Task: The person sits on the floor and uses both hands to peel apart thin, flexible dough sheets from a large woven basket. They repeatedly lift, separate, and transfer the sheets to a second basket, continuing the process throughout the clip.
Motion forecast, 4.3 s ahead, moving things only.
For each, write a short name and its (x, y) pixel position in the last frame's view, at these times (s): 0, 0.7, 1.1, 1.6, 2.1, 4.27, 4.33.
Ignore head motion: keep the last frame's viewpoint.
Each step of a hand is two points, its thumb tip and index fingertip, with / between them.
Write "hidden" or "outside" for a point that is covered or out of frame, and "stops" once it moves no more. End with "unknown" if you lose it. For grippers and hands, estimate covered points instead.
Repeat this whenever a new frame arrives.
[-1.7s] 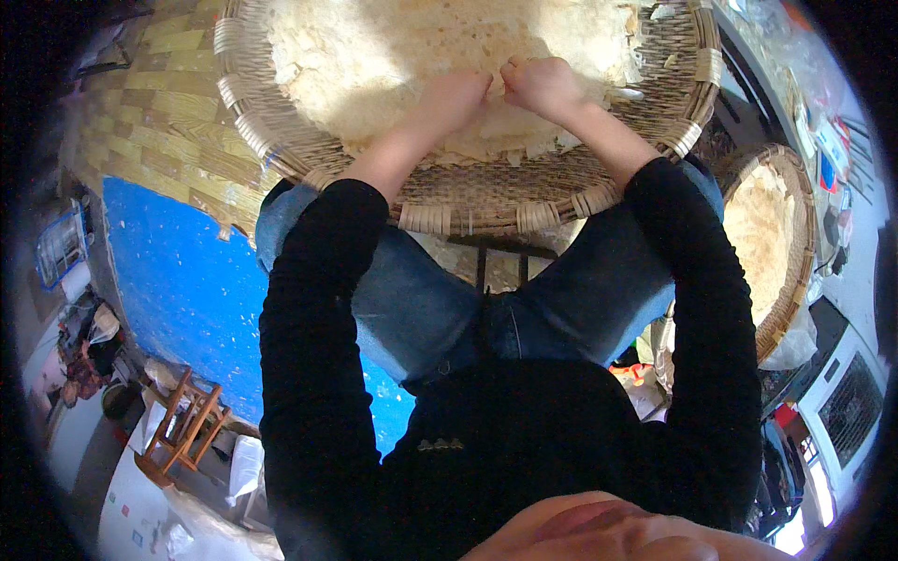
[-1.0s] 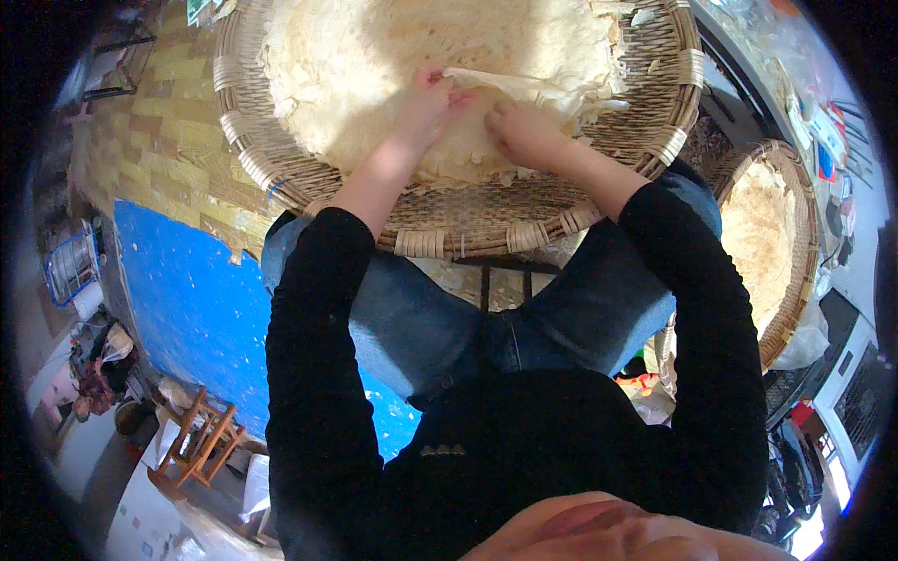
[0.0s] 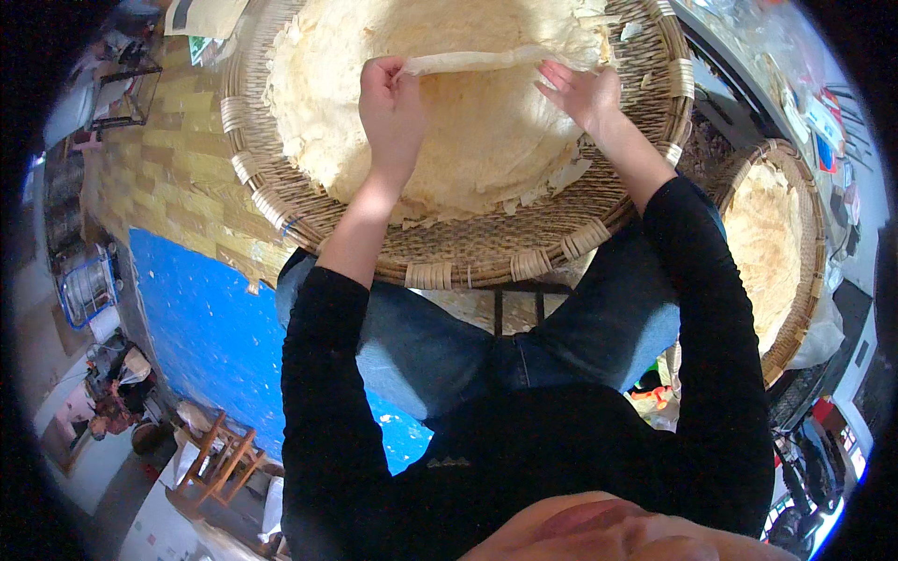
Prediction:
thin round dough sheet: (463, 53) (423, 49) (403, 45) (401, 51) (301, 36) (741, 282) (732, 274)
left hand: (413, 75)/(409, 67) (512, 41)/(496, 36) (454, 7)/(447, 4) outside outside/(190, 8) (752, 251)/(765, 255) (729, 242)/(741, 246)
right hand: (591, 60)/(560, 65) (493, 64)/(496, 61) (524, 81)/(533, 78) (538, 104)/(523, 73) (537, 103)/(523, 74) (769, 384)/(783, 373) (747, 370)/(754, 355)

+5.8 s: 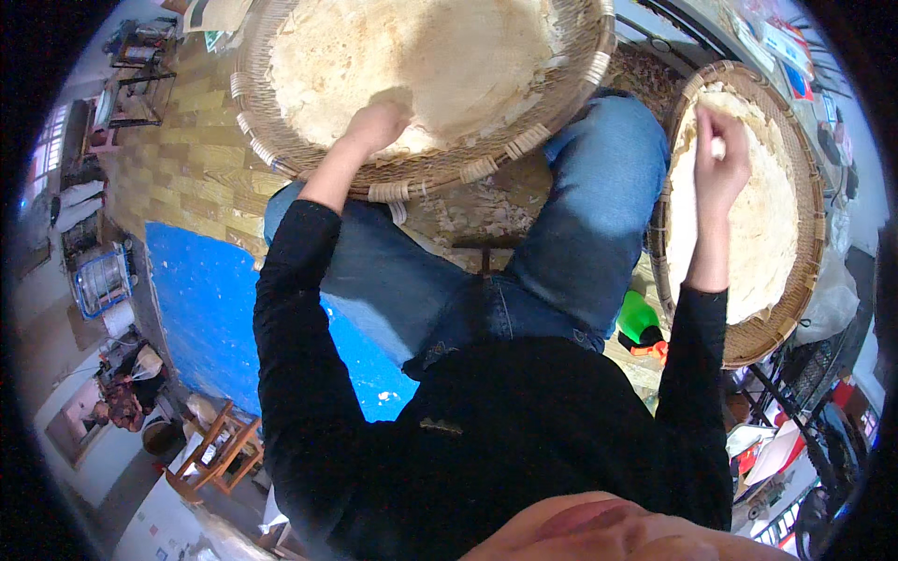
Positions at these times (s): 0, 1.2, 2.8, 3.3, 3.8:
thin round dough sheet: (414, 63) (424, 52) hidden (851, 274) hidden
left hand: (407, 123)/(403, 115) (414, 63)/(406, 70) (456, 47)/(454, 34) outside (843, 164)/(847, 153)
right hand: (697, 114)/(703, 107) (481, 116)/(475, 107) unknown

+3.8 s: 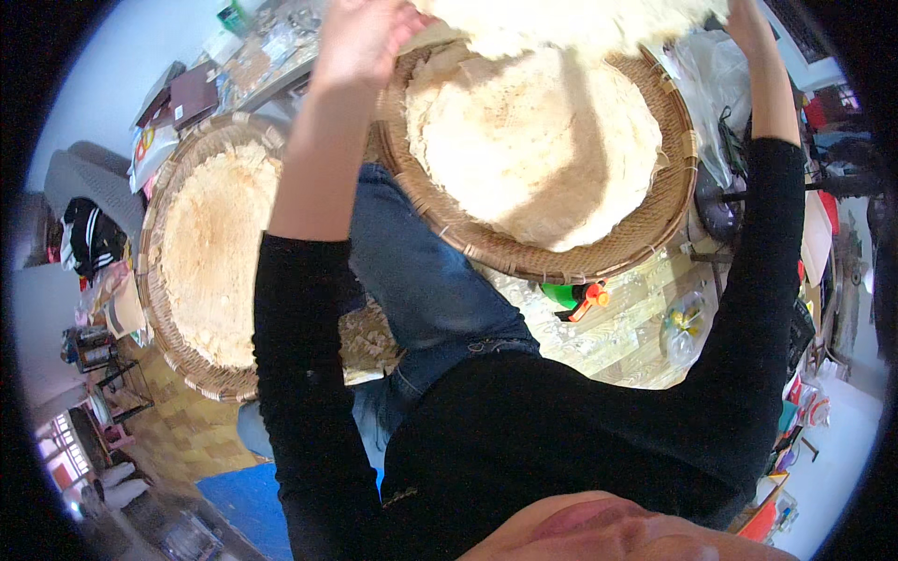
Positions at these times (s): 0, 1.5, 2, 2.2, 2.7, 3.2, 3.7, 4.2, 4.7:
thin round dough sheet: (561, 21) (505, 110) (401, 113) (271, 178) stops
thin round dough sheet: (213, 252) (213, 252) (213, 252) (213, 252) (254, 269) (258, 273) (236, 268) (236, 267) (230, 264)
left hand: (422, 2)/outside (539, 223)/(545, 187) (553, 241)/(546, 234) (522, 277)/(518, 271) (272, 302)/(272, 299) (258, 289)/(256, 292) (238, 283)/(233, 289) (221, 304)/(225, 301) (205, 312)/(207, 304)
right hand: outside (537, 64)/(549, 50) (489, 74)/(503, 59) (470, 59)/(474, 54) (293, 274)/(281, 264) (309, 298)/(301, 286) (254, 253)/(262, 273) (257, 253)/(266, 269) (246, 211)/(257, 214)

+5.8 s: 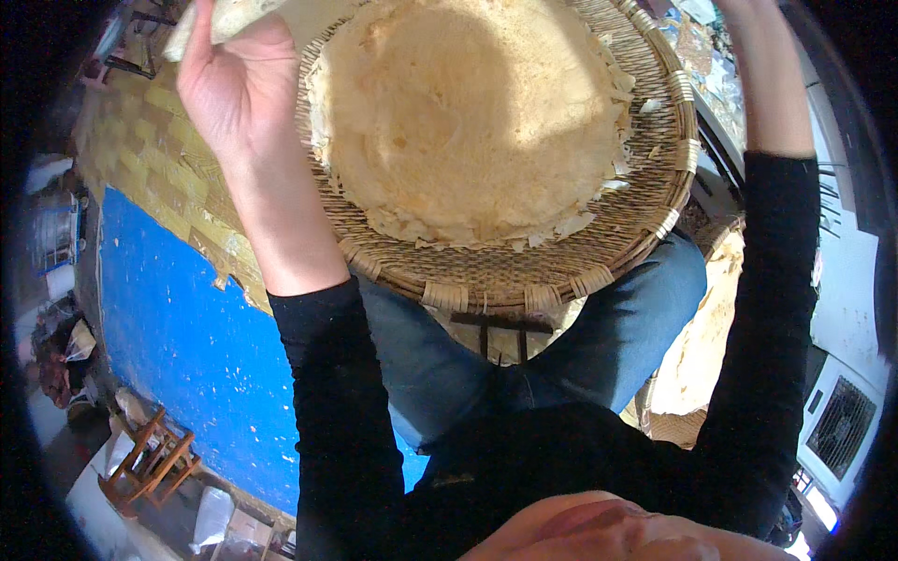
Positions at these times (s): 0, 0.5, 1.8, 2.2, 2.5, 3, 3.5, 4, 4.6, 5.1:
thin round dough sheet: (232, 17) (706, 172) (734, 369) (734, 299) stops
thin round dough sheet: (470, 119) (470, 119) (470, 119) (470, 119) (470, 119) (470, 119) (470, 119) (524, 163) (517, 136) (536, 109)

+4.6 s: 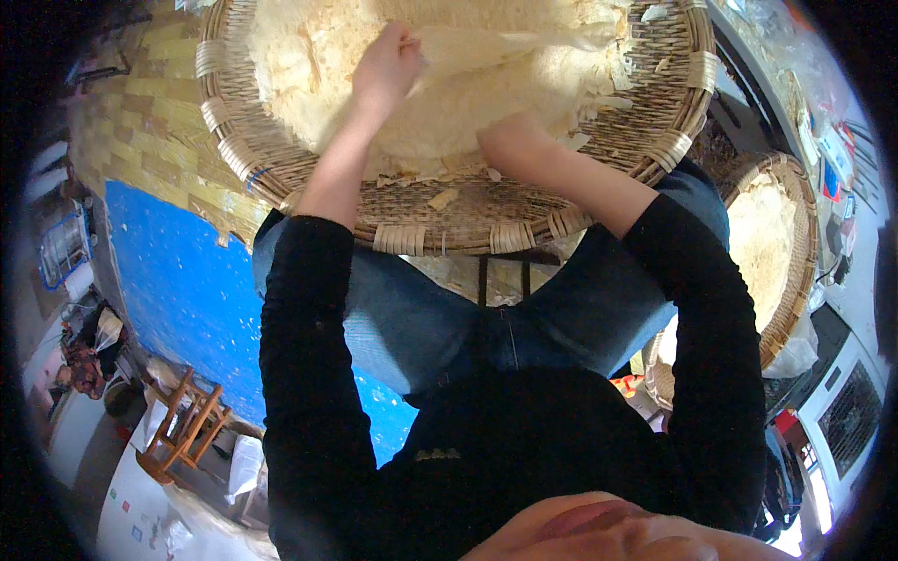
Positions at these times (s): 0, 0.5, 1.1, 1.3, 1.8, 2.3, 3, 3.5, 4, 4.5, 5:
thin round dough sheet: (456, 49) (451, 19) (461, 14) (463, 15) (429, 13) (406, 13) hidden hidden (695, 527) (792, 326) (729, 306)
left hand: (413, 42)/(410, 37) (393, 27)/(384, 14) (421, 23)/(415, 26) (415, 20)/(410, 20) (322, 9)/outside (402, 37)/(416, 14) unknown
right hand: (501, 153)/(496, 148) (545, 35)/(532, 29) (459, 58)/(460, 37) (462, 67)/(467, 59) (495, 98)/(483, 89) (475, 108)/(470, 72) (467, 104)/(460, 64) (502, 276)/(742, 168) (758, 434)/(790, 443) (854, 405)/(862, 395) (761, 363)/(764, 351)

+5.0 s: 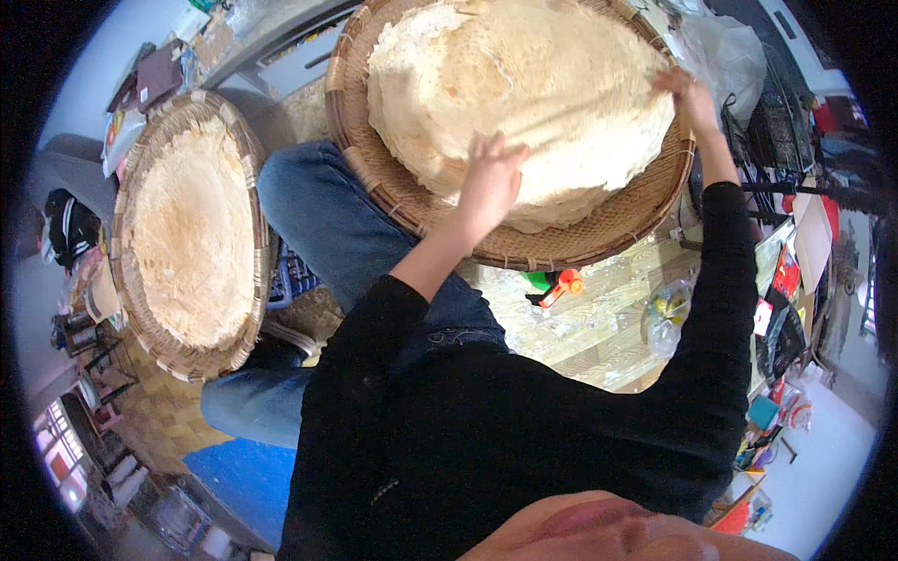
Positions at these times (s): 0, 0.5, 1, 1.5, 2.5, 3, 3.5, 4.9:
thin round dough sheet: (519, 109) (513, 124) (454, 74) stops
thin round dough sheet: (189, 236) (189, 236) (189, 236) (221, 240) (192, 238) (187, 231) (180, 215) (231, 164)
left hand: (515, 171)/(527, 146) (489, 201)/(487, 162) (305, 199)/(307, 177) (228, 273)/(221, 265) (172, 276)/(171, 272) (161, 275)/(157, 270) (145, 286)/(138, 280) (67, 208)/(45, 199)
right hand: (671, 88)/(653, 77) (591, 124)/(611, 105) (558, 103)/(556, 85) (234, 187)/(225, 184) (211, 208)/(222, 214) (200, 186)/(207, 185) (197, 147)/(200, 153) unknown

